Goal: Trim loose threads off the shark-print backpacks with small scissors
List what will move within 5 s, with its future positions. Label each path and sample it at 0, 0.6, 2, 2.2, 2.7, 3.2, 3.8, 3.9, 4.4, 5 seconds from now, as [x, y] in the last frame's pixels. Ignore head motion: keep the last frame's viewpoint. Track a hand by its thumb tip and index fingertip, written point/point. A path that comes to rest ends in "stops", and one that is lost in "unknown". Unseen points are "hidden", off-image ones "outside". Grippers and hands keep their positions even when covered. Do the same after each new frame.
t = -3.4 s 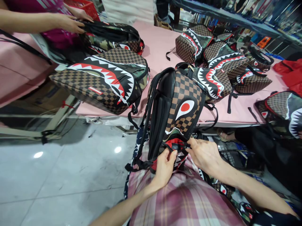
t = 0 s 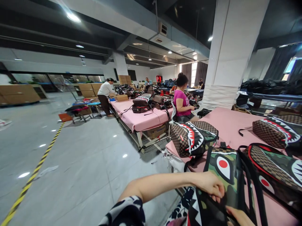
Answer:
checkered and camo shark-print backpack: [218, 191] [228, 197] [239, 218] [239, 217] [236, 213] [232, 212] [259, 176] [249, 173] [258, 165] [258, 166]
left hand: [222, 201]/[221, 199] [232, 201]/[231, 197] outside outside outside [233, 164]/[225, 157] [253, 160]/[246, 161] [247, 168]/[241, 165] [246, 177]/[238, 158] [254, 154]/[256, 152]

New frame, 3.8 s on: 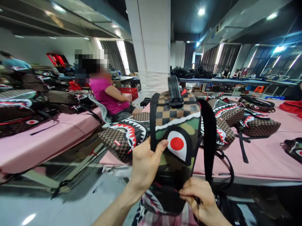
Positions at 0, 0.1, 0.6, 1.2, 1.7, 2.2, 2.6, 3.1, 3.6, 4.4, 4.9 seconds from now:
checkered and camo shark-print backpack: [174, 151] [172, 148] [174, 140] [173, 142] [169, 143] [170, 143] [172, 143] [172, 143] [173, 143] [186, 143] [194, 137]
small dark thread scissors: [197, 202] [188, 190] [193, 146] [198, 131] [190, 130] [184, 130] [184, 129] [185, 130] [176, 133] [225, 129] [223, 131]
left hand: [165, 143]/[164, 144] [167, 148]/[166, 146] [170, 154]/[164, 140] [169, 134]/[170, 131] [164, 130]/[166, 134] [165, 129]/[167, 135] [139, 109]/[148, 111] [158, 134]/[161, 128] [163, 135]/[165, 130] [189, 110]/[187, 112] [192, 112]/[184, 110]
right hand: [182, 199]/[179, 200] [182, 185]/[178, 189] [192, 140]/[185, 129] [198, 133]/[197, 127] [186, 130]/[186, 127] [182, 129]/[182, 129] [187, 128]/[184, 128] [187, 129]/[186, 129] [182, 133]/[181, 132] [229, 129]/[225, 128] [225, 134]/[222, 132]

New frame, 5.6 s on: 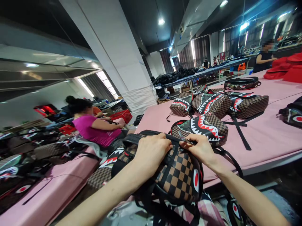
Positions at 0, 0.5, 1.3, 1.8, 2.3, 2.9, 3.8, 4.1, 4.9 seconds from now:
checkered and camo shark-print backpack: [163, 175] [164, 175] [163, 176] [154, 179] [148, 188] [149, 188] [153, 188] [151, 189] [151, 190]
small dark thread scissors: [185, 139] [182, 140] [181, 144] [171, 145] [170, 154] [169, 150] [176, 150] [174, 150] [173, 151]
left hand: [169, 145]/[168, 150] [165, 144]/[164, 149] [164, 146]/[164, 151] [161, 144]/[163, 139] [168, 148]/[161, 152] [172, 147]/[167, 151] [178, 149]/[173, 152] stops
right hand: [181, 142]/[183, 146] [178, 141]/[179, 145] [185, 144]/[184, 141] [183, 148]/[177, 144] [183, 156]/[176, 153] [182, 158]/[175, 156] [183, 152]/[185, 152] [181, 152]/[184, 155] [178, 152]/[183, 154]

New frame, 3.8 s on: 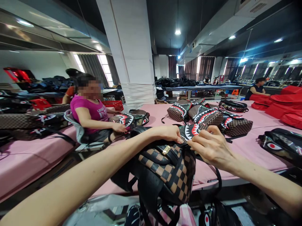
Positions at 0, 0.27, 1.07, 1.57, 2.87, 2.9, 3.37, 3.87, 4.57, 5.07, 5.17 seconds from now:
checkered and camo shark-print backpack: [158, 169] [157, 170] [157, 171] [156, 170] [153, 168] [153, 168] [152, 166] [151, 167] [153, 165] [155, 162] [156, 163]
small dark thread scissors: [185, 141] [184, 141] [183, 141] [188, 143] [181, 144] [181, 144] [181, 143] [186, 148] [183, 154] [224, 163] [190, 177]
left hand: [182, 143]/[176, 145] [181, 143]/[176, 145] [182, 144]/[176, 145] [182, 143]/[175, 145] [179, 138]/[173, 141] [179, 138]/[172, 141] [178, 135]/[171, 139] [178, 158]/[178, 157] [178, 145]/[176, 149] [171, 116]/[177, 110] [167, 116]/[169, 112]
right hand: [192, 143]/[191, 145] [192, 142]/[191, 146] [189, 142]/[190, 146] [191, 144]/[191, 142] [185, 151]/[182, 148] [186, 151]/[182, 148] [191, 146]/[185, 144] [183, 152]/[182, 147] [185, 157]/[183, 154] [208, 154]/[210, 148] [184, 170]/[182, 158]

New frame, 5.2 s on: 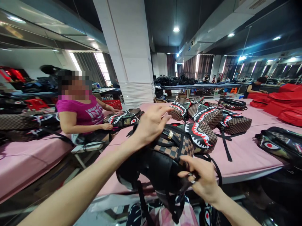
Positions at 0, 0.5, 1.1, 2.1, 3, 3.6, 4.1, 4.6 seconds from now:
checkered and camo shark-print backpack: [158, 163] [148, 166] [137, 169] [150, 165] [146, 171] [144, 172] [145, 174] [150, 169]
small dark thread scissors: [193, 177] [187, 144] [151, 139] [176, 140] [167, 127] [145, 127] [148, 123] [150, 121]
left hand: [168, 115]/[170, 111] [135, 128]/[139, 122] [130, 133]/[134, 126] [166, 153]/[156, 148] [161, 165]/[158, 139] [157, 186]/[149, 162] [135, 158]/[140, 155] [131, 136]/[129, 139]
right hand: [187, 170]/[184, 158] [181, 142]/[176, 140] [157, 140]/[157, 143] [183, 136]/[178, 137] [154, 130]/[157, 136] [139, 133]/[148, 138] [141, 131]/[152, 133] [144, 128]/[154, 130]

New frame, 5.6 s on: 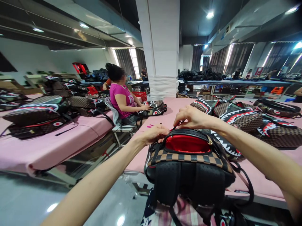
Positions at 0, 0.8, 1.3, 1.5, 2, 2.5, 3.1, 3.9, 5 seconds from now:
checkered and camo shark-print backpack: [189, 168] [191, 167] [192, 173] [192, 174] [192, 171] [188, 177] [190, 213] [184, 174] [184, 181]
small dark thread scissors: [176, 126] hidden hidden hidden hidden hidden [224, 124] [186, 131] [170, 131]
left hand: [171, 135]/[167, 138] [174, 134]/[170, 139] [169, 139]/[169, 140] [172, 141]/[170, 146] [170, 139]/[169, 141] [168, 134]/[157, 144] [180, 193]/[177, 189] [174, 135]/[171, 140] [149, 181]/[158, 178]
right hand: [177, 128]/[174, 128] [174, 132]/[172, 133] [175, 134]/[174, 137] [174, 137]/[174, 139] [175, 134]/[171, 135] [173, 135]/[171, 137] [212, 122]/[207, 127] [184, 137]/[180, 140] [167, 138]/[173, 142]

